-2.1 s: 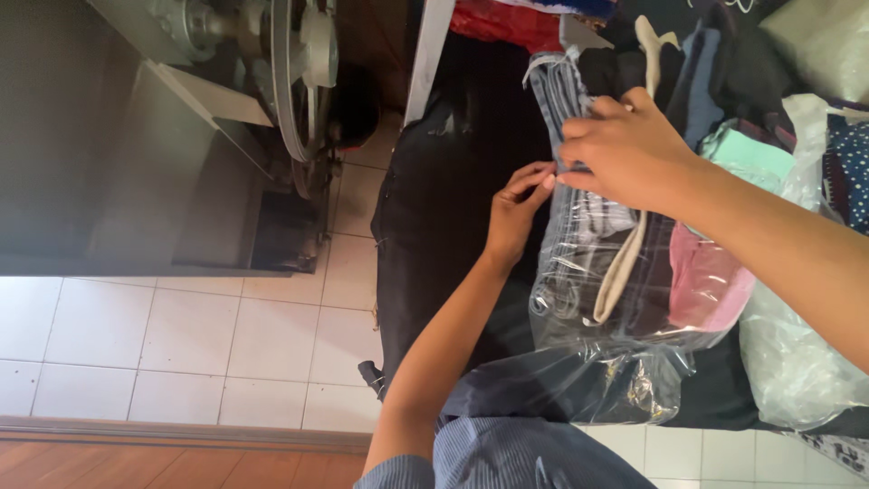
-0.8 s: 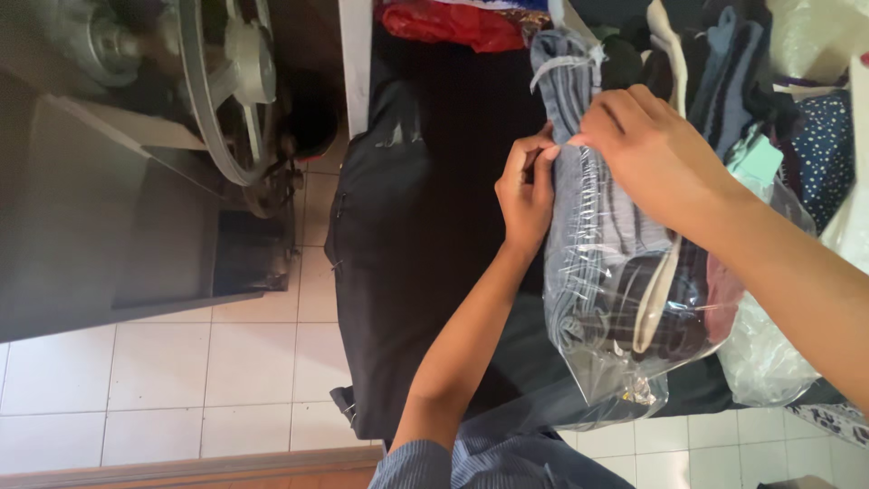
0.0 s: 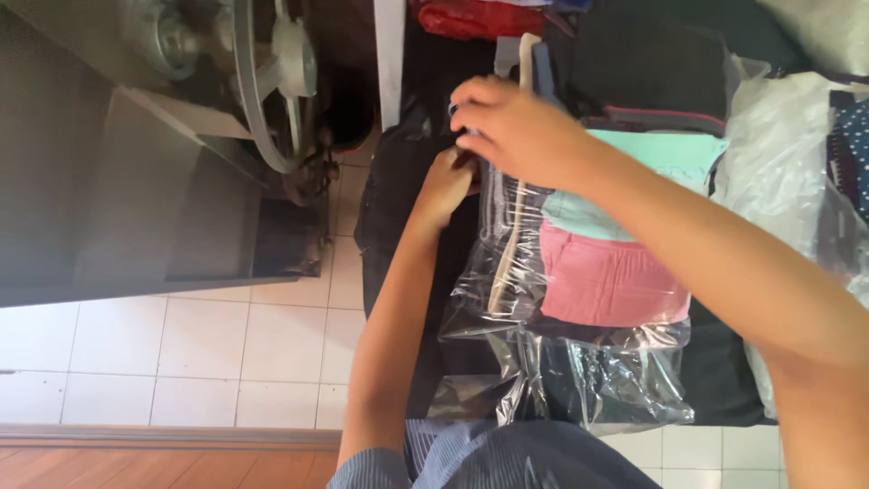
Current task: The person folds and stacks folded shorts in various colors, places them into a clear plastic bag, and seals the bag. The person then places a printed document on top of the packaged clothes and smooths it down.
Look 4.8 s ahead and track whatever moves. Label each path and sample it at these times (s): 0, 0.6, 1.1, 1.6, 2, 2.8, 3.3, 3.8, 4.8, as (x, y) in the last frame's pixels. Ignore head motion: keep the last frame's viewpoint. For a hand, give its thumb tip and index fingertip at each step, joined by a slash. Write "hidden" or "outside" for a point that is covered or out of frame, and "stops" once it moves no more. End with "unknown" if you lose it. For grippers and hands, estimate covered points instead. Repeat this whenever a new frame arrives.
stack of folded clothes: (604, 177) (620, 181) (625, 185) (630, 179) stops
left hand: (477, 160)/(483, 148) (538, 162)/(538, 149) (531, 141)/(529, 128) (602, 159)/(613, 147) (598, 158)/(597, 156) (613, 166)/(607, 154) (623, 143)/(617, 139) (597, 147)/(604, 149) (610, 149)/(607, 152)
right hand: (461, 145)/(459, 128) (558, 164)/(564, 161) (593, 155)/(601, 146) (686, 190)/(688, 175) (684, 173)/(692, 173) (670, 180)/(679, 176) (679, 156)/(672, 165) (669, 178)/(672, 174) (679, 191)/(688, 176)

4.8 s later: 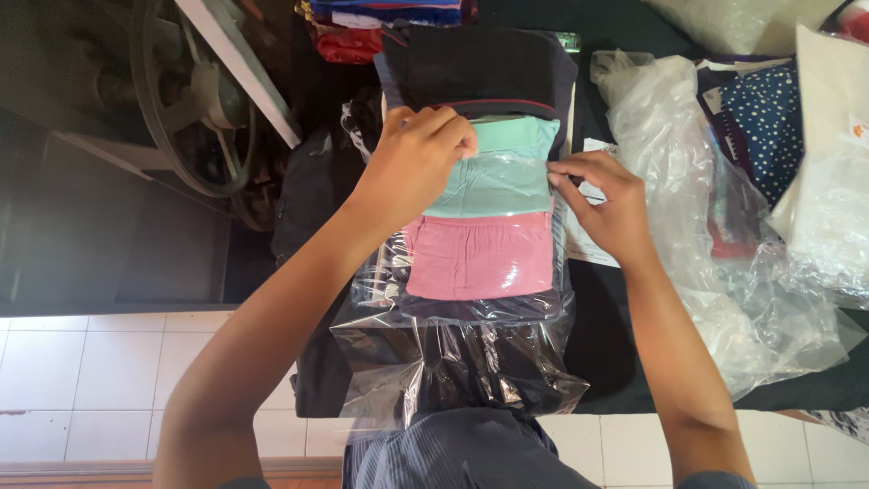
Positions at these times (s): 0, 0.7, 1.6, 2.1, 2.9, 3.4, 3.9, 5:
stack of folded clothes: (478, 173) (478, 173) (478, 173) (478, 173) (478, 173) (462, 175) (443, 180) (457, 178)
clear plastic bag: (462, 288) (462, 289) (457, 288) (457, 284) (471, 281) (452, 286) (443, 291) (458, 281)
left hand: (466, 149)/(463, 152) (468, 166)/(460, 159) (486, 163)/(468, 150) (493, 141)/(477, 134) (532, 174)/(537, 162) (549, 191)/(545, 161) (548, 197)/(538, 197) (587, 179)/(569, 167)
right hand: (553, 180)/(556, 166) (552, 177)/(553, 170) (538, 147)/(544, 128) (540, 140)/(530, 124) (530, 129)/(554, 119) (559, 218)/(554, 208) (542, 220)/(545, 210) (540, 209)/(535, 204)

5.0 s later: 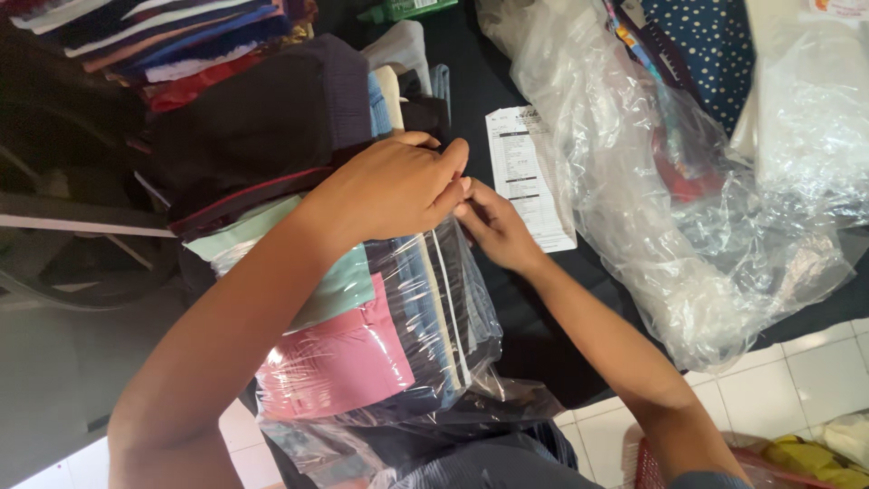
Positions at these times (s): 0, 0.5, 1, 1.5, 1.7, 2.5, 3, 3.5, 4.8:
stack of folded clothes: (319, 234) (323, 233) (350, 230) (349, 232) (355, 230) (342, 243) (289, 302) (321, 268) (385, 295)
clear plastic bag: (373, 333) (389, 338) (397, 329) (394, 331) (400, 327) (330, 335) (294, 402) (307, 367) (312, 215)
left hand: (466, 184)/(446, 173) (463, 177)/(470, 146) (514, 133)/(524, 100) (183, 276)/(182, 262) (242, 290)/(242, 276) (248, 234)/(271, 220) (456, 375)/(485, 357) (392, 324)/(415, 299) (293, 265)/(283, 250)
right hand: (454, 207)/(449, 203) (460, 175)/(452, 157) (472, 165)/(467, 148) (468, 164)/(473, 164) (471, 154)/(476, 151) (450, 263)/(477, 242) (286, 237)/(264, 213) (237, 254)/(228, 227) (469, 237)/(489, 191)

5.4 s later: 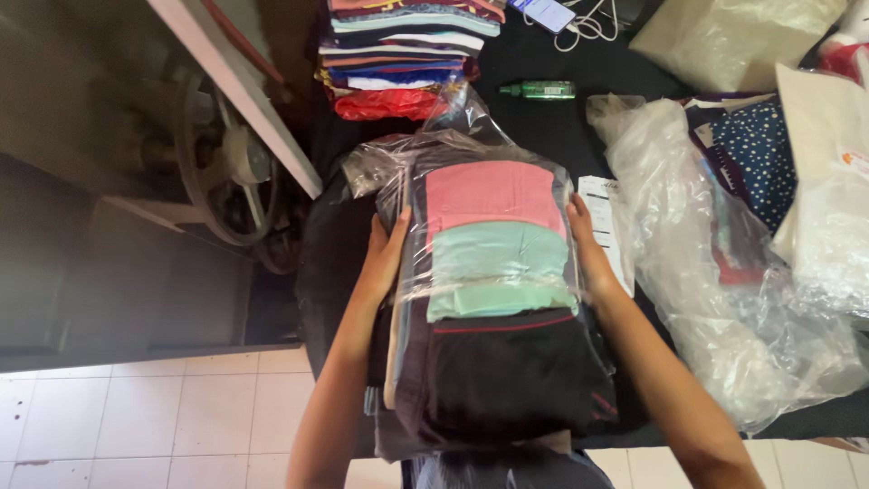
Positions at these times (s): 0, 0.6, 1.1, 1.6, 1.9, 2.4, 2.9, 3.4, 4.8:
white printed receipt: (606, 234) (606, 234) (606, 234) (606, 234) (606, 234) (591, 244) (696, 292) (532, 339) (538, 376)
left hand: (407, 210)/(381, 208) (406, 228)/(368, 217) (416, 224)/(381, 204) (416, 242)/(383, 215) (447, 250)/(444, 212) (511, 255)/(510, 211) (467, 250)/(501, 224) (506, 324)/(489, 251) (491, 275)/(486, 275)
right hand: (573, 208)/(572, 197) (570, 231)/(566, 217) (570, 219)/(572, 200) (601, 251)/(603, 231) (577, 288)/(581, 240) (576, 290)/(578, 273) (633, 312)/(639, 308) (594, 313)/(565, 326) (511, 406)/(506, 324)

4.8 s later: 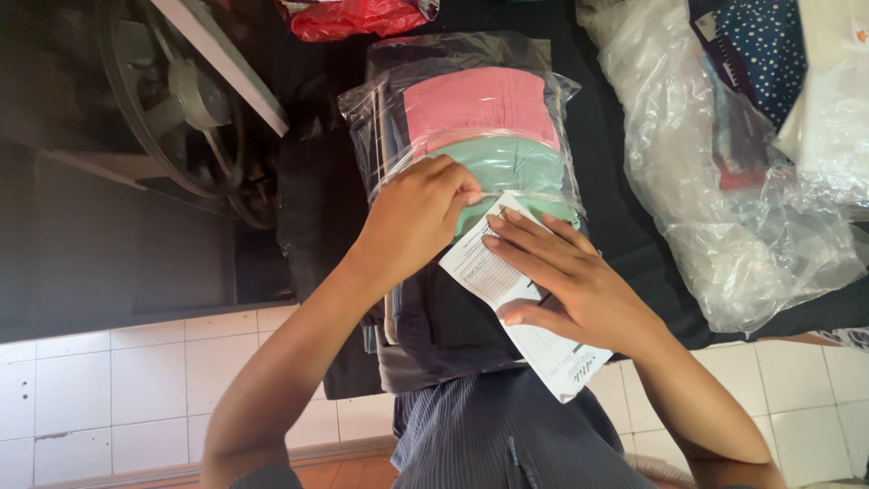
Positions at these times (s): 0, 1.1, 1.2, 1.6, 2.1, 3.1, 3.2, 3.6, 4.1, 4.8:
white printed receipt: (530, 292) (523, 289) (526, 288) (529, 289) (524, 287) (522, 267) (522, 267) (520, 267) (512, 263) (514, 263)
left hand: (475, 194)/(469, 194) (473, 194)/(465, 192) (472, 202)/(469, 197) (477, 213)/(475, 207) (482, 216)/(477, 194) (484, 204)/(479, 192) (486, 205)/(481, 195) (469, 217)/(475, 204) (462, 210)/(476, 194) (474, 200)/(472, 194)
right hand: (504, 325)/(492, 242) (507, 322)/(491, 243) (510, 320)/(493, 238) (504, 289)/(523, 212) (497, 284)/(510, 207) (527, 291)/(528, 229) (505, 303)/(503, 228) (492, 293)/(501, 212) (475, 288)/(493, 211) (482, 288)/(486, 216)

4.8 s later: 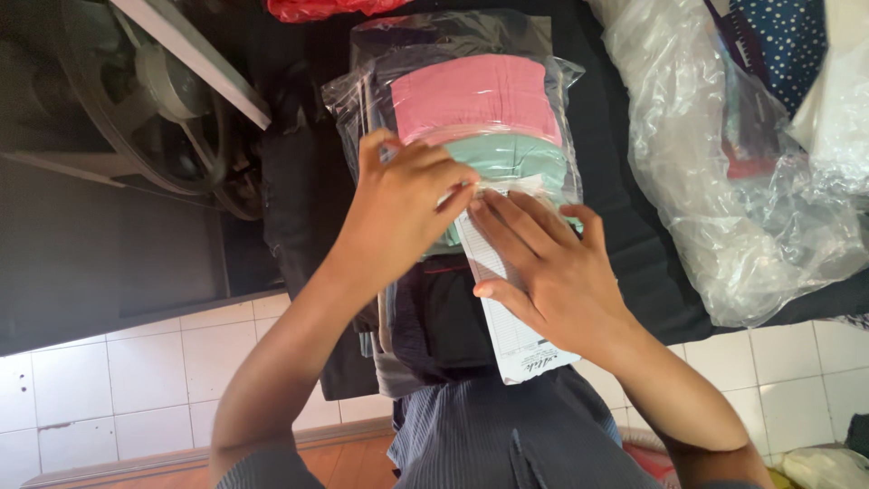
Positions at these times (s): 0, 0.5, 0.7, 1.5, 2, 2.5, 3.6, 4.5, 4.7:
white printed receipt: (517, 280) (514, 276) (521, 275) (515, 262) (515, 262) (528, 270) (518, 259) stops
left hand: (471, 193)/(469, 187) (478, 176)/(474, 178) (478, 189)/(477, 185) (474, 224)/(482, 192) (472, 235)/(480, 200) (473, 243)/(486, 210) (469, 244)/(481, 203) (459, 235)/(478, 194) (462, 240)/(477, 194)
right hand: (480, 289)/(484, 211) (455, 270)/(475, 196) (475, 287)/(482, 203) (470, 280)/(488, 194) (479, 292)/(479, 200) (492, 304)/(489, 217) (484, 294)/(483, 207) (469, 297)/(475, 216) (468, 298)/(478, 218)

